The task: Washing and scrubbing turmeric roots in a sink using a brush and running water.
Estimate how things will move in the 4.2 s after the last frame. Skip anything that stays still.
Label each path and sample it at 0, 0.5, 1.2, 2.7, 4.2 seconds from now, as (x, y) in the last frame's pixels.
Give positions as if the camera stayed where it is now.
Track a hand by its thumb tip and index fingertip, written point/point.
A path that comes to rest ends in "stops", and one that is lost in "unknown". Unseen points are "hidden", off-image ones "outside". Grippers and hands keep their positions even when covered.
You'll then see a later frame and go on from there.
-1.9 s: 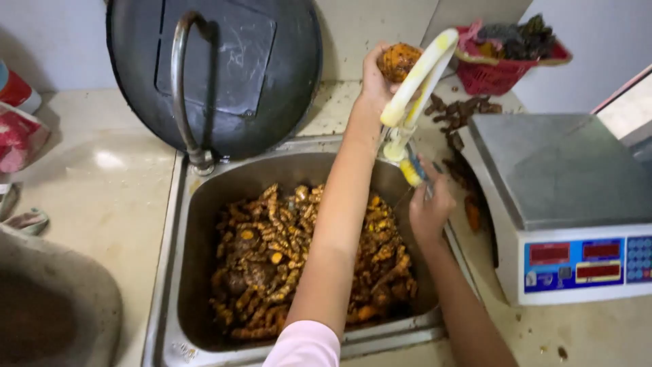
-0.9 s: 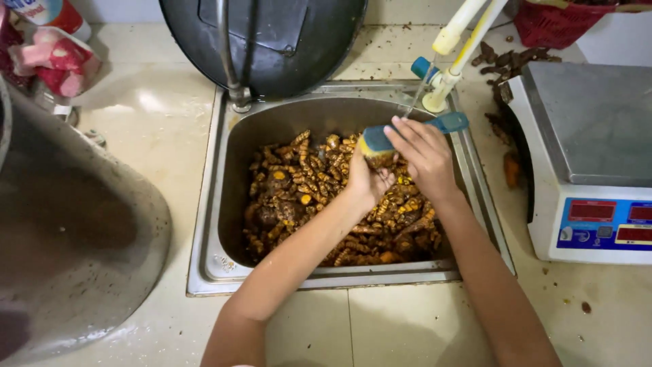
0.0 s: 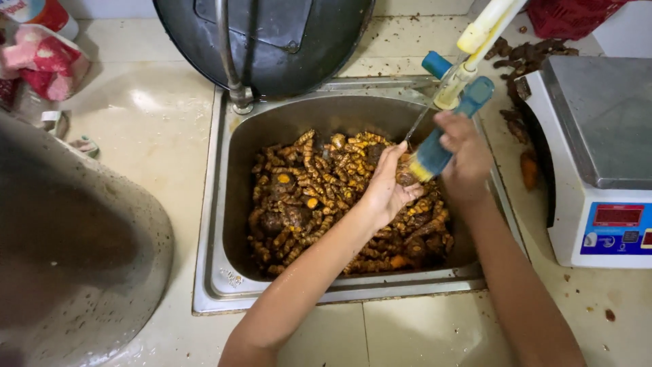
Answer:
round turmeric root: (405, 170) (391, 164) (382, 151) (376, 147) (394, 173)
blue scrub brush with yellow bristles: (448, 131) (425, 137) (438, 134) (466, 124) (452, 133)
left hand: (406, 142)/(407, 150) (381, 142)/(402, 152) (365, 145)/(388, 144) (360, 127)/(387, 138) (389, 152)/(407, 175)
right hand: (439, 148)/(435, 136) (407, 157)/(410, 157) (440, 133)/(423, 124) (457, 123)/(442, 124) (443, 136)/(433, 144)

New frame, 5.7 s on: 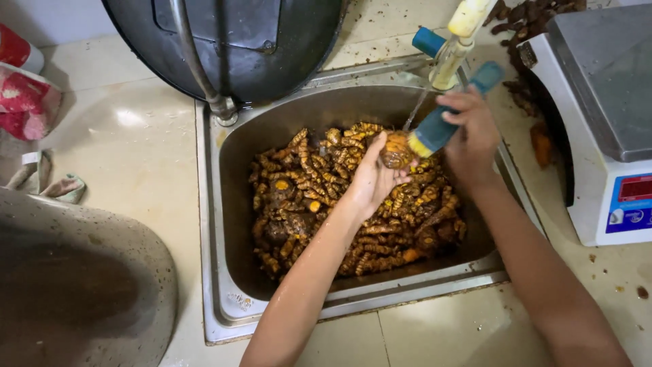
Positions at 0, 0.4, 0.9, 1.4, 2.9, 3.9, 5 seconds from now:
round turmeric root: (397, 150) (394, 144) (389, 144) (385, 145) (386, 149) (393, 165) (373, 158)
blue scrub brush with yellow bristles: (453, 110) (431, 123) (448, 108) (442, 116) (446, 112) (449, 117) (445, 118)
left hand: (385, 131)/(402, 135) (391, 134)/(403, 143) (368, 128)/(405, 134) (372, 131)/(381, 124) (378, 137)/(393, 134) (387, 146)/(396, 155) (368, 130)/(377, 148)
right hand: (447, 109)/(440, 120) (413, 133)/(411, 145) (450, 106)/(432, 109) (441, 113)/(423, 121) (450, 108)/(437, 116) (434, 123)/(420, 125) (436, 123)/(424, 124)

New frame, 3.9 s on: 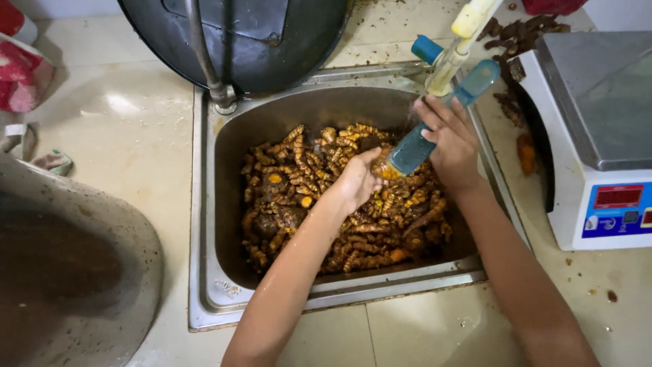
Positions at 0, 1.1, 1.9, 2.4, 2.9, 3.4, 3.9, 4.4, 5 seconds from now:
round turmeric root: (385, 165) (367, 155) (384, 178) (380, 174) (381, 161) (381, 177) (383, 178) (379, 164) (380, 167)
blue scrub brush with yellow bristles: (441, 120) (437, 120) (426, 128) (430, 126) (421, 127) (415, 136) (419, 134) (434, 127) (404, 155)
left hand: (380, 146)/(388, 156) (364, 127)/(370, 148) (389, 154)/(392, 162) (389, 152)/(389, 164) (364, 135)/(393, 163) (387, 146)/(398, 167) (391, 156)/(400, 177) (372, 144)/(386, 159) (380, 145)/(393, 170)
right hand: (427, 125)/(414, 127) (428, 125)/(417, 125) (411, 130)/(415, 135) (423, 124)/(418, 109) (422, 127)/(410, 110) (413, 144)/(389, 125) (414, 167)/(398, 126) (439, 130)/(413, 114) (414, 154)/(404, 153)

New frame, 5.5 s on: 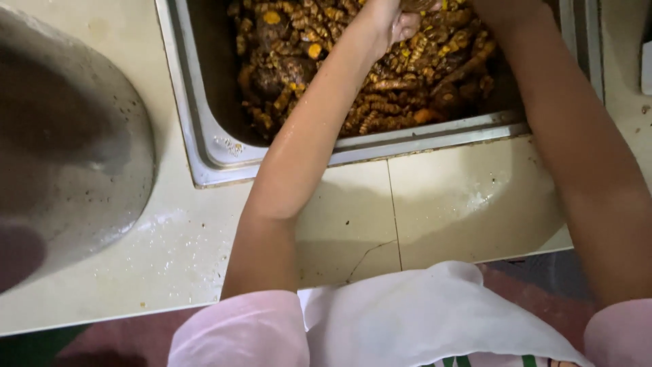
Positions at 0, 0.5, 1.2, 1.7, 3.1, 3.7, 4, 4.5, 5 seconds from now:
round turmeric root: hidden hidden (419, 21) outside hidden outside outside outside outside
right hand: (481, 21)/(460, 3) outside outside outside outside outside outside outside outside

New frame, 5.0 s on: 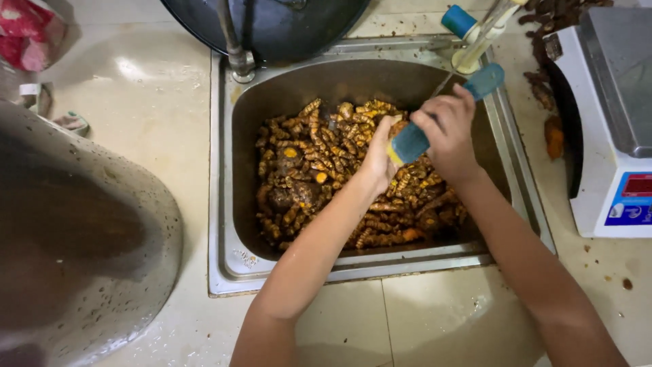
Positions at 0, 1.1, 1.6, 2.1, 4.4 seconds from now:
round turmeric root: (398, 131) (390, 150) (391, 133) (444, 89) hidden
blue scrub brush with yellow bristles: (444, 115) (440, 115) (461, 105) (493, 105) (422, 125)
left hand: (399, 116)/(409, 129) (394, 126)/(402, 137) (390, 111)/(397, 124) (445, 69)/(447, 79) (104, 294)/(141, 243)
right hand: (418, 119)/(412, 116) (412, 131)/(412, 116) (452, 118)/(443, 85) (456, 102)/(463, 92) (401, 135)/(411, 104)

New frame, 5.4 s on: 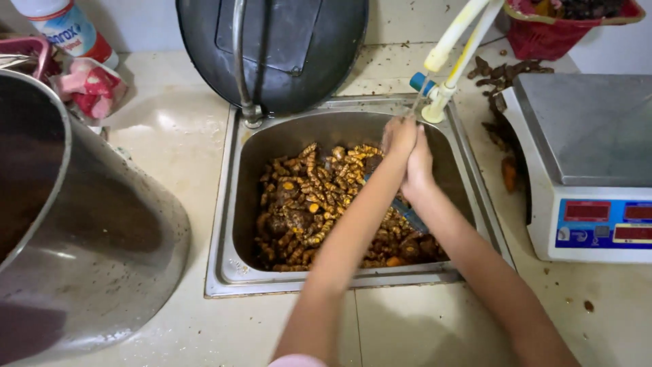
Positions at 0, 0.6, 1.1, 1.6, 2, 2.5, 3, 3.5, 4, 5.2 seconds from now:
left hand: (414, 118)/(409, 118) (346, 219)/(344, 218) (347, 219)/(344, 226) (272, 361)/(233, 286) (389, 224)/(366, 192) (387, 129)/(391, 146) (392, 144)/(399, 157) (400, 123)/(391, 112) (431, 143)/(425, 139) (419, 132)/(412, 120)
right hand: (409, 126)/(399, 129) (409, 104)/(389, 114) (372, 192)/(386, 209) (438, 341)/(461, 257) (378, 202)/(385, 179) (412, 71)/(410, 105) (402, 122)/(392, 132) (400, 123)/(400, 124) (410, 134)/(408, 140) (398, 122)/(401, 142)

